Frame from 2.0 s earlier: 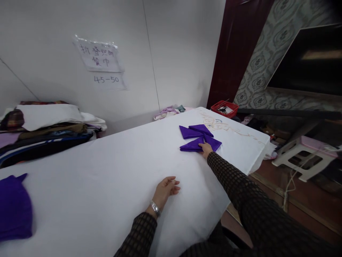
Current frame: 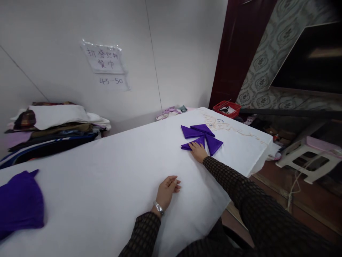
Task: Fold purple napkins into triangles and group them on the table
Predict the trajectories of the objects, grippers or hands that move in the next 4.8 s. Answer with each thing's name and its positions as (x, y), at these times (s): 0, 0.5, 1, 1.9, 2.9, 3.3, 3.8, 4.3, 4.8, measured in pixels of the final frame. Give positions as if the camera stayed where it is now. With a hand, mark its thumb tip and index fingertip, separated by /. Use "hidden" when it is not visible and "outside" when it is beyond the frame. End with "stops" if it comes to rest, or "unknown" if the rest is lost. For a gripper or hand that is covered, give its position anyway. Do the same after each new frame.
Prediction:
purple patterned cloth napkin: (23, 202) (23, 202) (23, 202) (23, 202) (24, 205) (28, 204) (67, 207) (132, 195) (130, 197)
left hand: (178, 180)/(177, 178) (179, 181)/(178, 179) (177, 192)/(179, 187) outside/(138, 232) (46, 216)/(42, 225) (41, 224)/(44, 224) (94, 215)/(96, 214) (160, 222)/(159, 217) (146, 216)/(149, 217)
right hand: (191, 151)/(188, 144) (191, 149)/(189, 143) (191, 166)/(189, 157) (178, 214)/(170, 198) (153, 246)/(141, 235) (154, 245)/(142, 236) (149, 233)/(139, 218) (147, 194)/(143, 186) (154, 178)/(146, 178)

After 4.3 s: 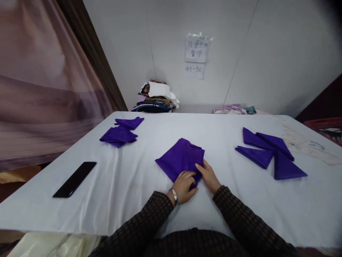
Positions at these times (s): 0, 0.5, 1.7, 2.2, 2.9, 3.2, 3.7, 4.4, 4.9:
purple patterned cloth napkin: (181, 159) (181, 158) (181, 163) (184, 136) (182, 153) (181, 154) (180, 153) (182, 154) (180, 157)
left hand: (196, 190)/(196, 186) (190, 178)/(191, 180) (169, 154)/(173, 158) unknown
right hand: (196, 164)/(194, 157) (206, 156)/(199, 153) (213, 151)/(210, 156) (229, 154)/(224, 152) (222, 173)/(221, 166) (223, 172)/(224, 164) (226, 170)/(224, 170) (224, 169)/(221, 171) (195, 206)/(197, 208)

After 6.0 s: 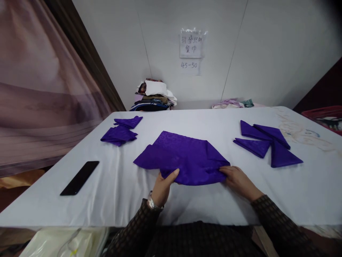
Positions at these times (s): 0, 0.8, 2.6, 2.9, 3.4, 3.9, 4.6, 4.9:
purple patterned cloth napkin: (182, 158) (183, 157) (190, 158) (186, 125) (182, 117) (185, 166) (180, 162) (179, 161)
left hand: (178, 171)/(178, 165) (193, 171)/(195, 167) (140, 156)/(140, 156) (132, 98)/(130, 98) (97, 114)/(90, 113) (129, 185)/(129, 185) (144, 149)/(142, 149) (147, 144)/(146, 145)
right hand: (227, 176)/(217, 171) (199, 193)/(199, 164) unknown

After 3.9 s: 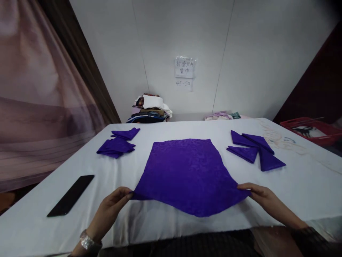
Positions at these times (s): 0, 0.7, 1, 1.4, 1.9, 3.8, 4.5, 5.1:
purple patterned cloth napkin: (186, 173) (180, 170) (179, 169) (178, 168) (184, 169) (177, 172) (178, 169) (183, 162)
left hand: (133, 194)/(133, 195) (144, 160)/(142, 161) (146, 155)/(145, 156) stops
right hand: (244, 190)/(238, 189) (217, 154)/(218, 156) (212, 150)/(213, 153) (211, 149)/(212, 151) (211, 150)/(213, 153) (211, 149)/(212, 148) (211, 148)/(211, 149) (222, 143)/(222, 142)

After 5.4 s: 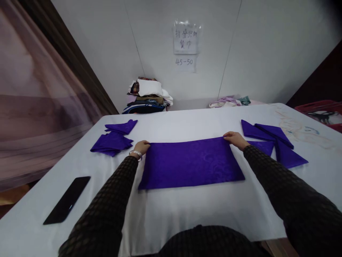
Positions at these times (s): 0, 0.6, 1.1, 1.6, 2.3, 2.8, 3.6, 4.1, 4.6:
left hand: (152, 145)/(152, 146) (157, 146)/(156, 141) (179, 172)/(178, 160) (181, 170)/(176, 159) (212, 167)/(207, 155) (169, 168)/(161, 160) (167, 167)/(160, 157) unknown
right hand: (224, 138)/(223, 138) (220, 139)/(219, 137) (173, 178)/(173, 163) (204, 168)/(206, 156) (221, 168)/(221, 157) (222, 169)/(222, 158) (195, 169)/(197, 156) (201, 169)/(202, 157) (206, 160)/(209, 149)

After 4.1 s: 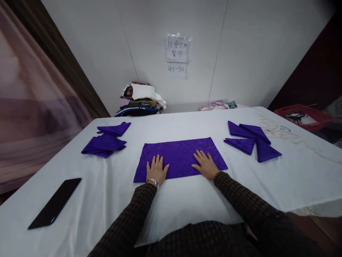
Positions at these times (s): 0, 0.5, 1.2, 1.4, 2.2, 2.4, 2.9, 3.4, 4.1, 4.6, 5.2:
right hand: (192, 165)/(193, 155) (196, 157)/(199, 147) (201, 142)/(203, 137) (201, 143)/(204, 137) (203, 144)/(205, 138) (203, 144)/(205, 138) (165, 170)/(167, 157) (211, 162)/(214, 152) (211, 162)/(213, 153) (206, 161)/(210, 152) (199, 165)/(201, 154)

